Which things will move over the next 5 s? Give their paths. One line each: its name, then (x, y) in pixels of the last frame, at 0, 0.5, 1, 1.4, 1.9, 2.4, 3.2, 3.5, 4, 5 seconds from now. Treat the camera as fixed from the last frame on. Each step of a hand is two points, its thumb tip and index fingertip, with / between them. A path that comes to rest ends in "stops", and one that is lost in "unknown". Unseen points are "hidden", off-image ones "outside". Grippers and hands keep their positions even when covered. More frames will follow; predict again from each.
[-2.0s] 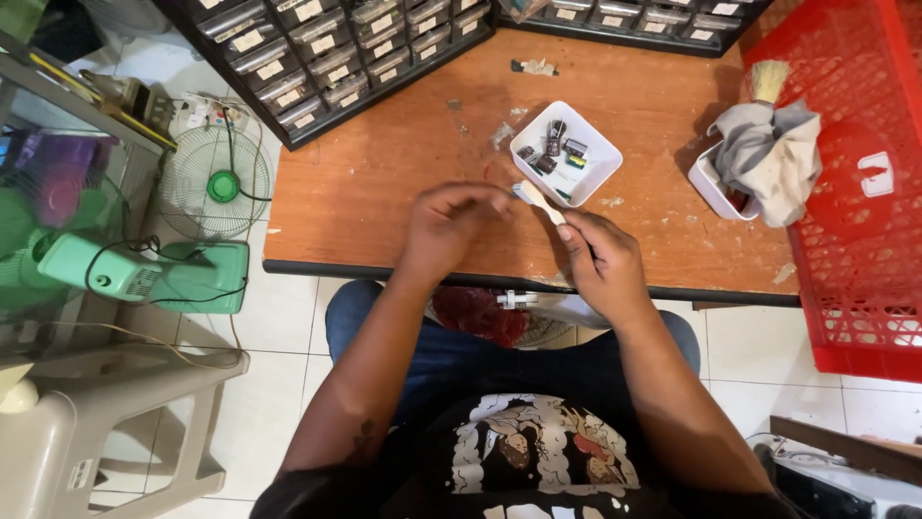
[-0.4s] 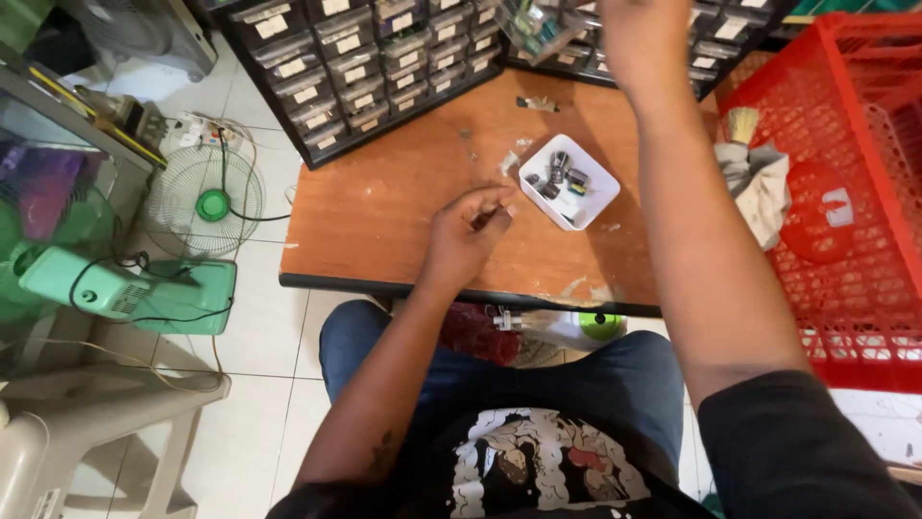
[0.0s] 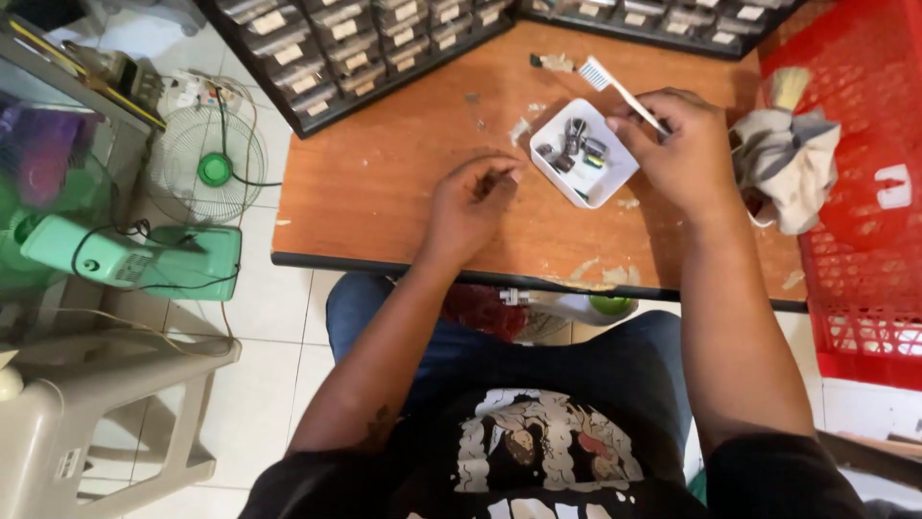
white toothbrush: (622, 94) (574, 144) (622, 114) (644, 52) (660, 43) (654, 63) (642, 66) (646, 65) (648, 49) (616, 69)
green capacitor: (594, 160) (599, 150) (606, 139) (605, 93) (605, 79) (595, 55) (602, 49) (601, 50) (599, 56) (596, 49)
left hand: (516, 175)/(521, 172) (508, 181)/(520, 163) (544, 77)/(546, 73) (573, 46)/(571, 51) (598, 92)/(599, 69) (581, 77)/(581, 64) (591, 71)/(587, 60) (590, 74)/(587, 65) (585, 77)/(583, 72) (578, 80)/(580, 66)
right hand: (611, 120)/(618, 113) (599, 172)/(596, 148) (618, 153)/(619, 123) (610, 100)/(610, 68) (606, 93)/(612, 68) (662, 62)/(654, 75) (640, 72)/(669, 73) (643, 66)/(670, 73) (649, 49)/(671, 64) (616, 75)/(649, 71)

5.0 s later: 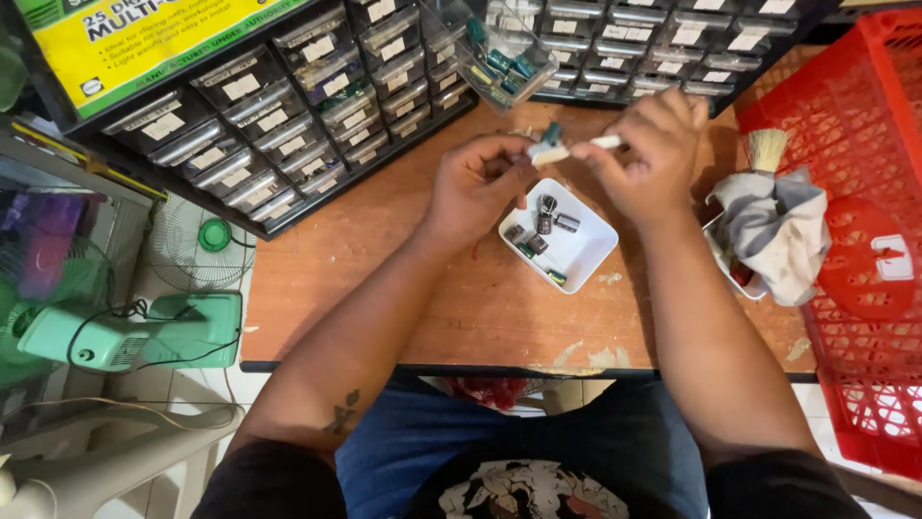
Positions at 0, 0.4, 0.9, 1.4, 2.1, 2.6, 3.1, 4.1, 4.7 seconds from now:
white toothbrush: (576, 148) (585, 140) (584, 139) (601, 132) (574, 141) (585, 136) (573, 138) (570, 132) (565, 137)
green capacitor: (550, 134) (544, 125) (545, 124) (546, 134) (536, 143) (534, 135) (533, 129) (523, 125) hidden
left hand: (536, 165)/(537, 150) (535, 157)/(533, 145) (535, 150)/(535, 140) (532, 156)/(533, 147) (526, 160)/(526, 159) (526, 158)/(525, 156) (524, 153)/(522, 149) (519, 151)/(519, 145) (525, 157)/(524, 154)
right hand: (575, 157)/(612, 146) (583, 149)/(619, 142) (581, 136)/(618, 138) (596, 122)/(623, 144) (574, 134)/(613, 150) (572, 131)/(610, 149) (566, 130)/(605, 153) (563, 126)/(601, 152) (556, 127)/(590, 151)

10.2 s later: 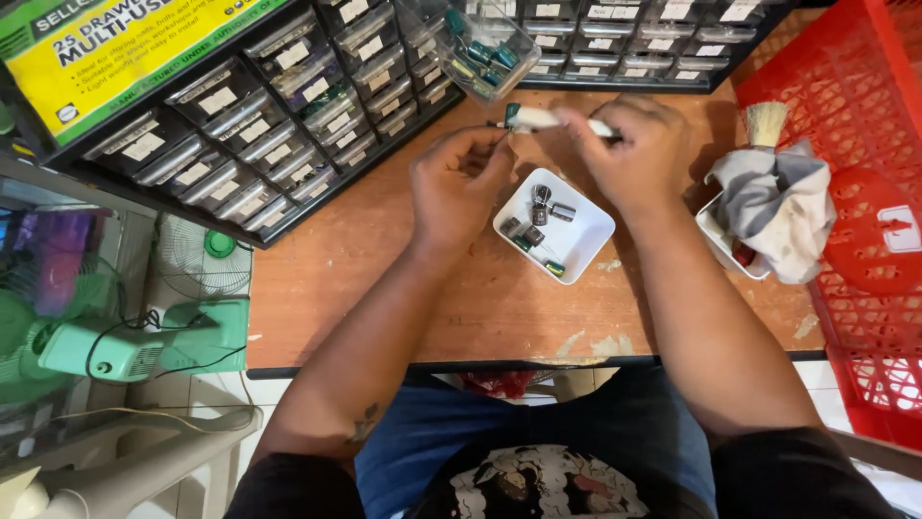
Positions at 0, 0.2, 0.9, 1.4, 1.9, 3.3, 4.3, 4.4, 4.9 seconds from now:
white toothbrush: (563, 121) (554, 134) (553, 126) (556, 124) (559, 122) (572, 108) (590, 129) (570, 156) (585, 122)
green capacitor: (511, 115) (511, 117) (521, 127) (528, 134) hidden (520, 118) (542, 145) (546, 152) (539, 144)
left hand: (509, 143)/(509, 138) (510, 145)/(506, 137) (518, 146)/(517, 142) (525, 153)/(527, 145) (526, 151)/(528, 145) (523, 157)/(534, 142) (541, 176)/(555, 174) (546, 183)/(558, 180) (541, 175)/(552, 171)
right hand: (555, 109)/(586, 132) (548, 121)/(581, 143) (546, 114)/(585, 144) (553, 110)/(588, 146) (554, 110)/(581, 139) (573, 105)/(582, 128) (586, 129)/(591, 130) (575, 145)/(577, 140) (581, 110)/(594, 123)

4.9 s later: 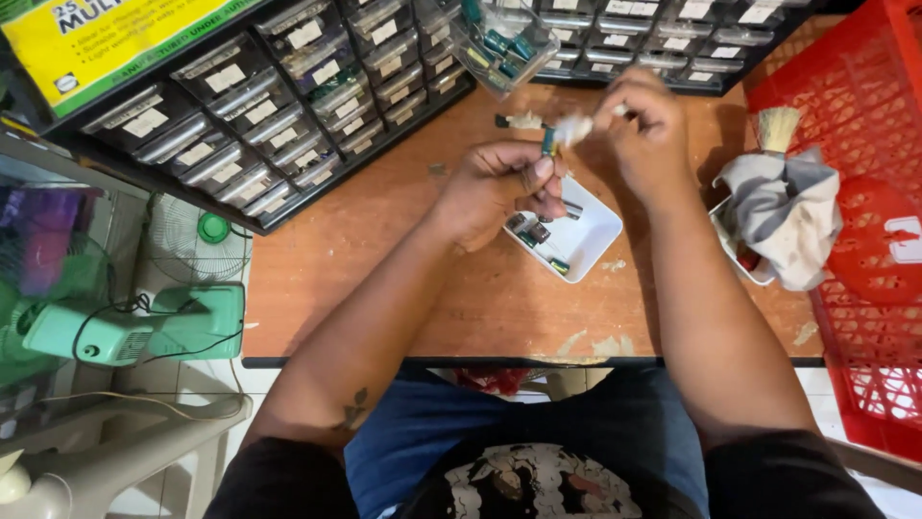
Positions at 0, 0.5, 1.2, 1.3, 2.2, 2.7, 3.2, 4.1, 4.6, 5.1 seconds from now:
white toothbrush: (595, 121) (598, 146) outside outside (538, 255) (521, 251) (513, 256) (609, 110) (599, 113) (587, 126)
green capacitor: (560, 265) (560, 265) (560, 265) (560, 265) (560, 265) hidden hidden (561, 124) (543, 116) (554, 125)
left hand: (550, 173)/(561, 169) (551, 157)/(555, 155) (513, 124)/(519, 118) (509, 123)/(516, 116) (518, 118)/(513, 111) (524, 118)/(519, 113) (518, 117)/(517, 113) (540, 135)/(547, 112) (552, 146)/(545, 130) (551, 157)/(556, 143)
right hand: (591, 109)/(604, 122) (539, 157)/(556, 133) outside outside (566, 253)/(547, 236) (552, 252)/(538, 238) (545, 258)/(541, 239) (568, 146)/(567, 125) (536, 136)/(547, 115) (555, 140)/(555, 114)

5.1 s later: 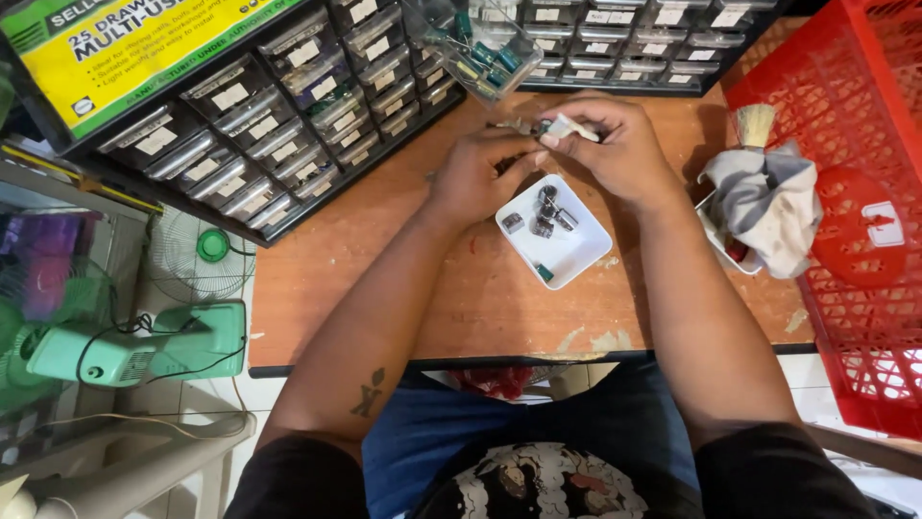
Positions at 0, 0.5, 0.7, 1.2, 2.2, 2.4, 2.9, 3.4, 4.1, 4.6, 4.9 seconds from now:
white toothbrush: (575, 128) (579, 125) (596, 111) (588, 115) (564, 127) (560, 120) (578, 102) (551, 124) (614, 53) (574, 121) (586, 106)
green capacitor: (543, 128) (552, 116) (558, 109) (561, 106) (533, 110) (533, 112) (528, 111) (536, 109) (521, 99) (529, 128) (529, 120)
left hand: (542, 159)/(546, 146) (540, 156)/(540, 143) (536, 152)/(538, 137) (531, 142)/(534, 137) (511, 135)/(515, 124) (515, 139)/(515, 133) (517, 132)/(516, 137) (517, 138)/(520, 119) (505, 122)/(511, 122) (513, 138)/(517, 138) (510, 136)/(514, 136)
right hand: (545, 142)/(544, 118) (558, 126)/(549, 106) (558, 117)/(560, 96) (580, 124)/(566, 93) (550, 135)/(560, 126) (555, 121)/(574, 126) (571, 110)/(591, 115) (551, 131)/(569, 124) (615, 75)/(617, 94) (572, 123)/(585, 136) (599, 105)/(599, 128)

